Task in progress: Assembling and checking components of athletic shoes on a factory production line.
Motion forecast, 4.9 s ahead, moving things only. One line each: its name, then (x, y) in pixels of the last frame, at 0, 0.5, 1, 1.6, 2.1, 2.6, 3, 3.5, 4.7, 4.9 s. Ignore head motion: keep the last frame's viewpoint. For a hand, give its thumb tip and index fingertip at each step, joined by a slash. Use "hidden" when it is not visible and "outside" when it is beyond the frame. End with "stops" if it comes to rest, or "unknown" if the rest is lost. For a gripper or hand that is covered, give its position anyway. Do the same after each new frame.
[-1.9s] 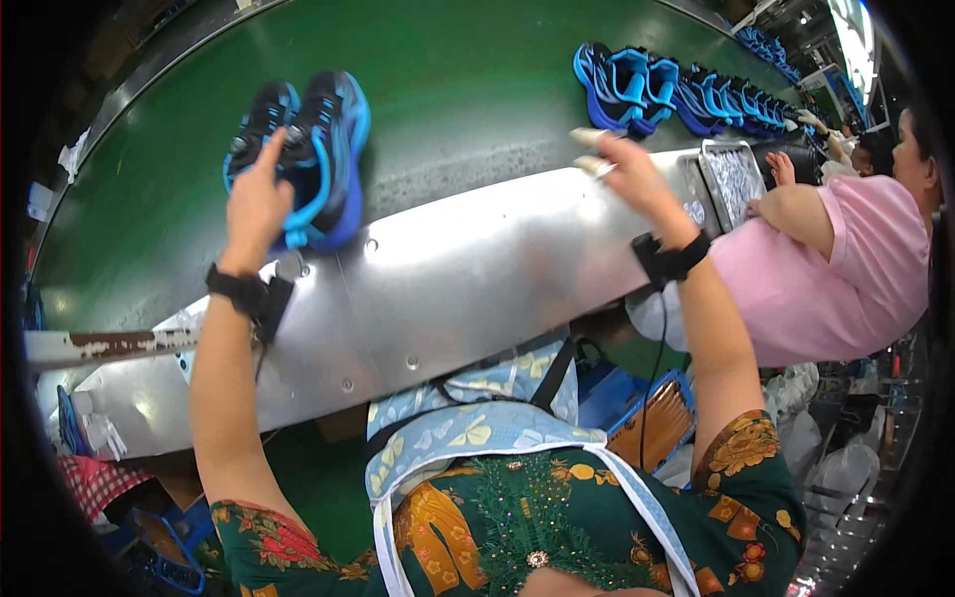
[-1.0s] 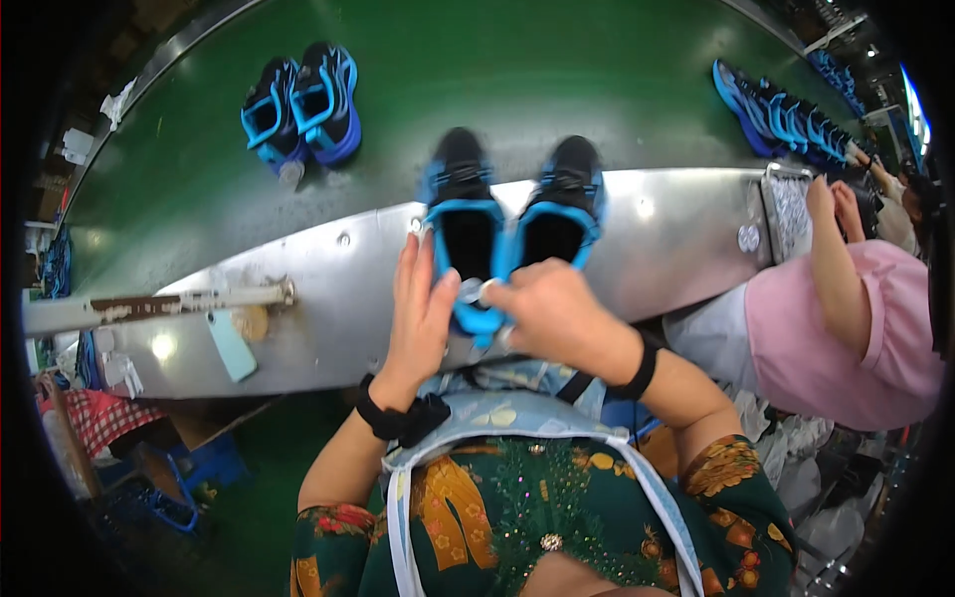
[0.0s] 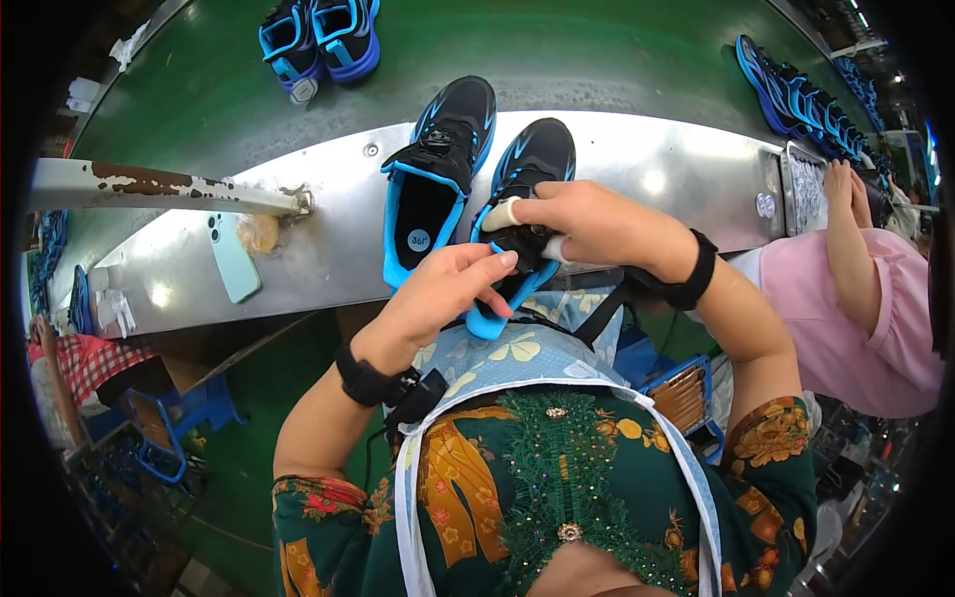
black and blue sneaker, left foot: (439, 176) (439, 176) (444, 191) (438, 187) (433, 197) (436, 206) (442, 200) (448, 210) (459, 198) (459, 198)
black and blue sneaker, right foot: (522, 216) (514, 217) (508, 244) (508, 244) (531, 218) (529, 226) (541, 222) stops
left hand: (506, 263)/(509, 272) (454, 258)/(457, 252) (404, 208)/(406, 222) (453, 305)/(447, 266) (447, 223)/(446, 199) (447, 236)/(454, 210) (446, 225)/(455, 195) (456, 232)/(466, 198) (480, 260)/(490, 266) (516, 269)/(534, 280)
right hand: (554, 246)/(503, 216) (542, 229)/(512, 183) (488, 192)/(431, 179) (497, 203)/(470, 165) (521, 251)/(531, 212) (514, 255)/(519, 212) (531, 250)/(532, 214) (540, 250)/(556, 219) (547, 254)/(560, 223) (543, 256)/(546, 222)

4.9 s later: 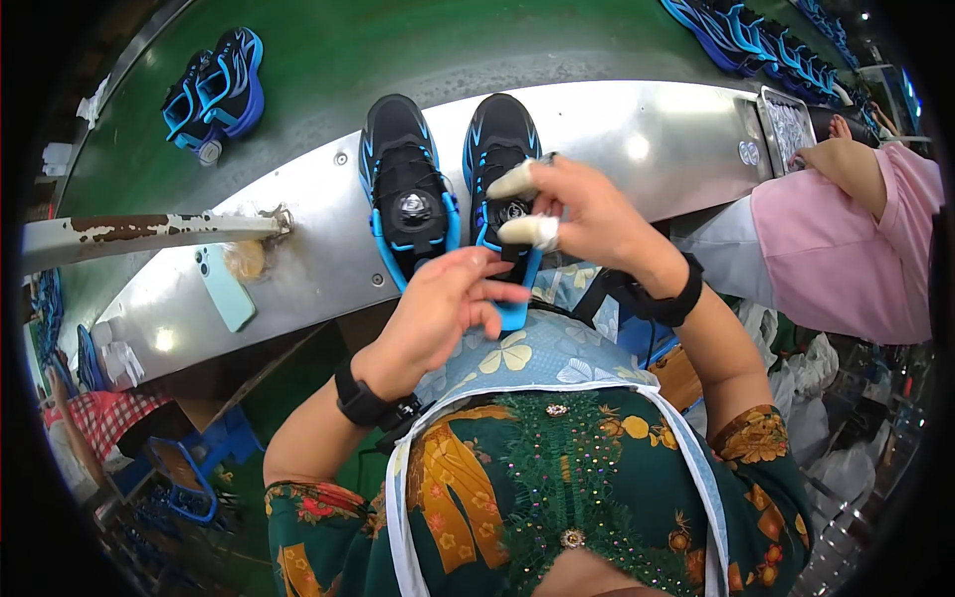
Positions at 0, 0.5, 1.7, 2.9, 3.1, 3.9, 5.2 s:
black and blue sneaker, left foot: (407, 194) (407, 194) (396, 208) (407, 204) (404, 203) (379, 203) (279, 39)
black and blue sneaker, right foot: (503, 206) (515, 208) (487, 215) (487, 215) (487, 215) (487, 215) (355, 76)
left hand: (485, 255)/(507, 263) (496, 240)/(511, 250) (423, 220)/(419, 171) (360, 205)/(370, 172) (400, 271)/(435, 280) (403, 249)/(433, 243) (271, 159)/(267, 105)
right hand: (509, 238)/(508, 203) (534, 236)/(514, 208) (539, 181)/(525, 160) (446, 156)/(409, 130) (436, 163)/(405, 135) (434, 234)/(404, 210) (624, 129)/(614, 103)

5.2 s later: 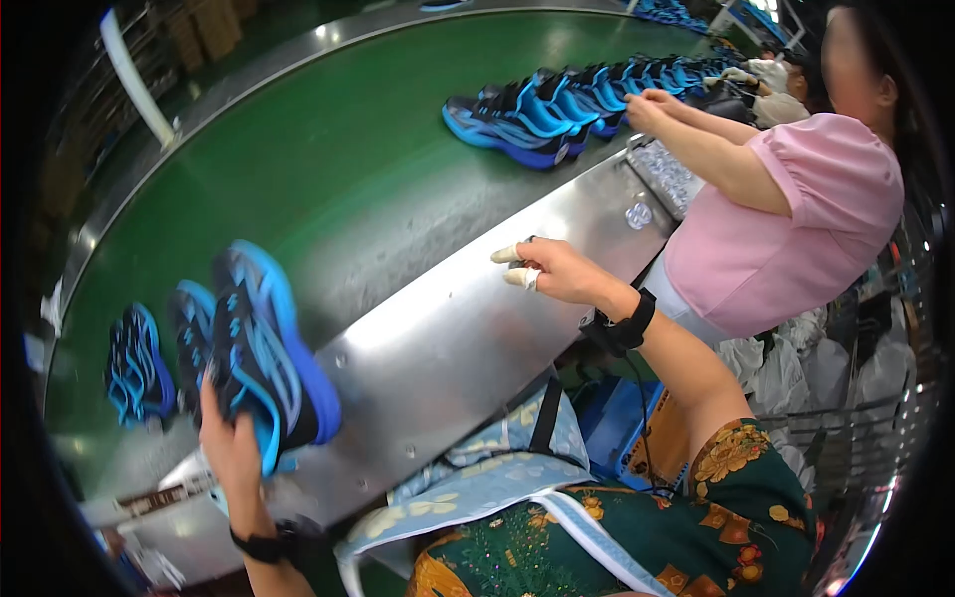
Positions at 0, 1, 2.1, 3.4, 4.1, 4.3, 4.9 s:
black and blue sneaker, left foot: (201, 351) (203, 290) stops
black and blue sneaker, right foot: (272, 355) (240, 279) stops
black and blue sneaker, left foot: (500, 131) (500, 131) (367, 343) (378, 349) stops
black and blue sneaker, right foot: (534, 115) (534, 115) (476, 306) (481, 332) (481, 341) (489, 320) (496, 341)
left hand: (236, 416)/(213, 368) (255, 316)/(248, 292) (310, 432)/(296, 421) (414, 402)/(428, 413) (447, 405)/(456, 419) (451, 399)/(459, 413) (453, 409)/(461, 413)
right hand: (507, 284)/(491, 262) (581, 181)/(571, 143) (469, 450)/(454, 436) (435, 379)/(424, 370) (458, 388)/(451, 376) (458, 372)/(441, 351) (463, 378)/(462, 368)

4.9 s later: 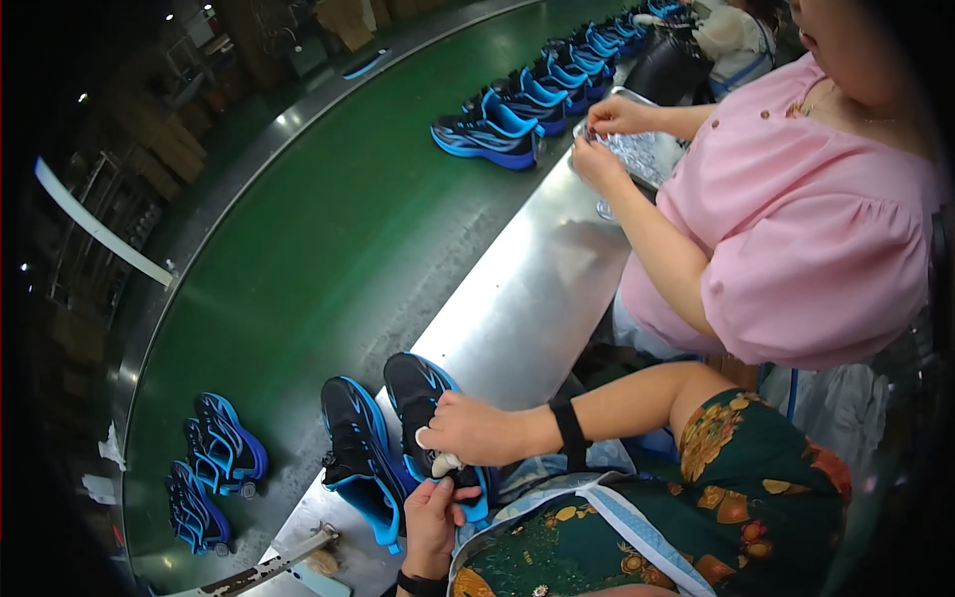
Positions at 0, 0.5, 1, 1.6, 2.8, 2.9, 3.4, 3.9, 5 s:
black and blue sneaker, right foot: (434, 433) (434, 427) (434, 423) (431, 429) (436, 428) (430, 417) (434, 414) (419, 435) (496, 347)
left hand: (445, 478)/(456, 479) (436, 471)/(451, 466) (444, 474)/(454, 463) (462, 464)/(478, 454) (429, 478)/(450, 472) (429, 474)/(452, 471) (436, 483)/(462, 482) (418, 495)/(439, 494) (348, 507)/(323, 496)
right hand: (441, 453)/(437, 446) (441, 457)/(418, 445) (444, 452)/(436, 439) (462, 450)/(450, 431) (436, 478)/(426, 461) (437, 473)/(427, 458) (466, 471)/(419, 455) (456, 489)/(403, 458) (531, 360)/(505, 316)

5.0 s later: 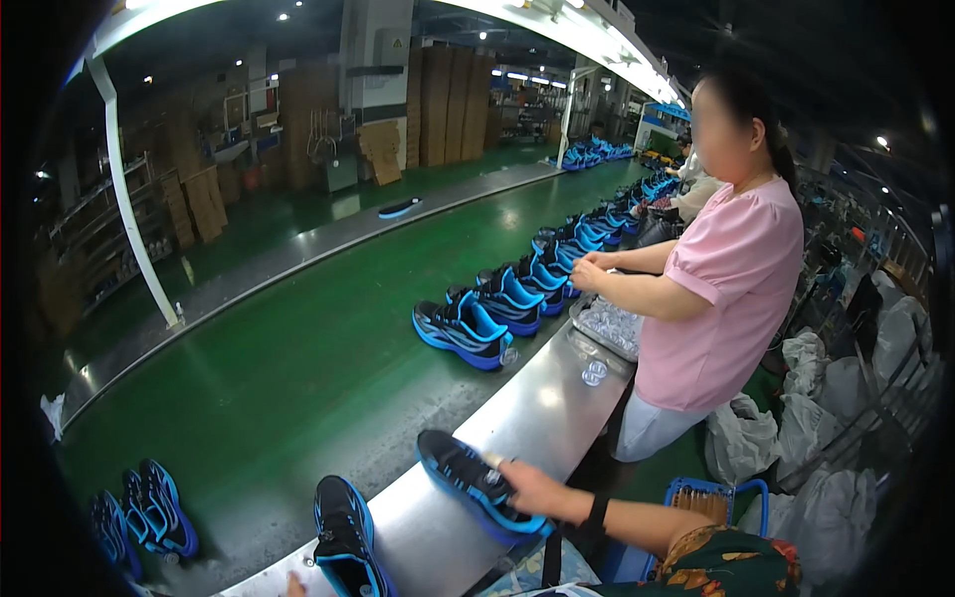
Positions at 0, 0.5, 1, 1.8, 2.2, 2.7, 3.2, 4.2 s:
black and blue sneaker, left foot: (349, 540) (411, 563) (418, 564) (411, 575) (404, 565) (402, 565) (410, 563) (412, 565)
black and blue sneaker, right foot: (480, 484) (499, 467) stops
left hand: (324, 596)/(300, 582) (386, 589)/(386, 569) (384, 582)/(382, 567) outside outside outside/(424, 595) (429, 592)/(445, 589) (432, 592)/(449, 589)
right hand: (510, 495)/(490, 460) (440, 562)/(399, 536) (428, 582)/(397, 574) (423, 590)/(380, 587) (425, 587)/(405, 576) (415, 581)/(407, 575) (432, 580)/(416, 562) (434, 587)/(417, 571)

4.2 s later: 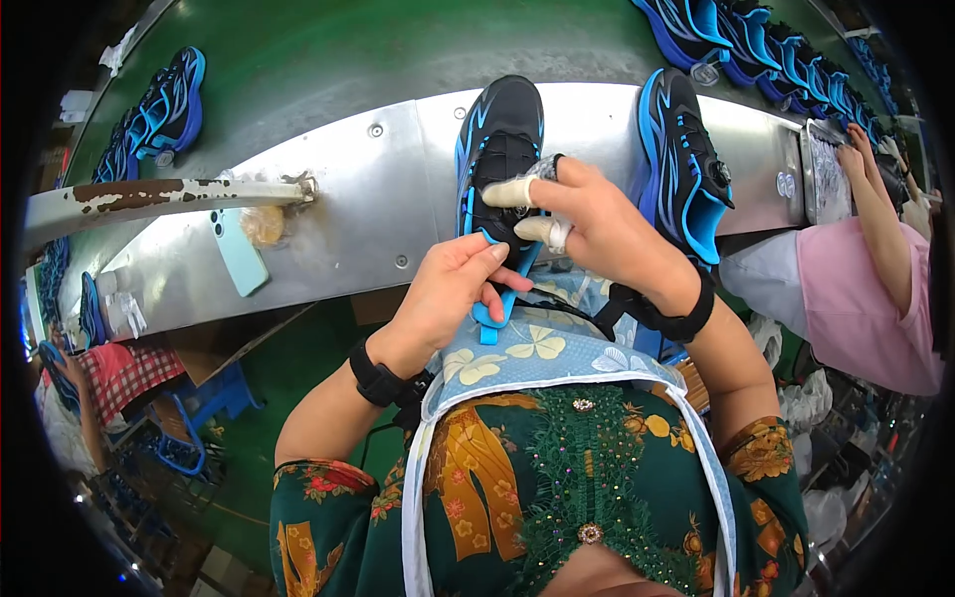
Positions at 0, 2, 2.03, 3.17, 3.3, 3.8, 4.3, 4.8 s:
black and blue sneaker, left foot: (498, 194) outside stops
left hand: (502, 246)/(519, 254) (436, 261)/(448, 244) (436, 254)/(442, 226) (536, 157)/(535, 145) (585, 194)/(573, 187) (612, 220)/(585, 218) (616, 223)/(595, 224) (626, 159)/(620, 146)
right hand: (518, 242)/(515, 207) (692, 209)/(707, 143) (705, 213)/(716, 152) (572, 179)/(541, 158) (600, 216)/(570, 196) (601, 252)/(576, 232) (610, 250)/(598, 247) (649, 176)/(639, 153)

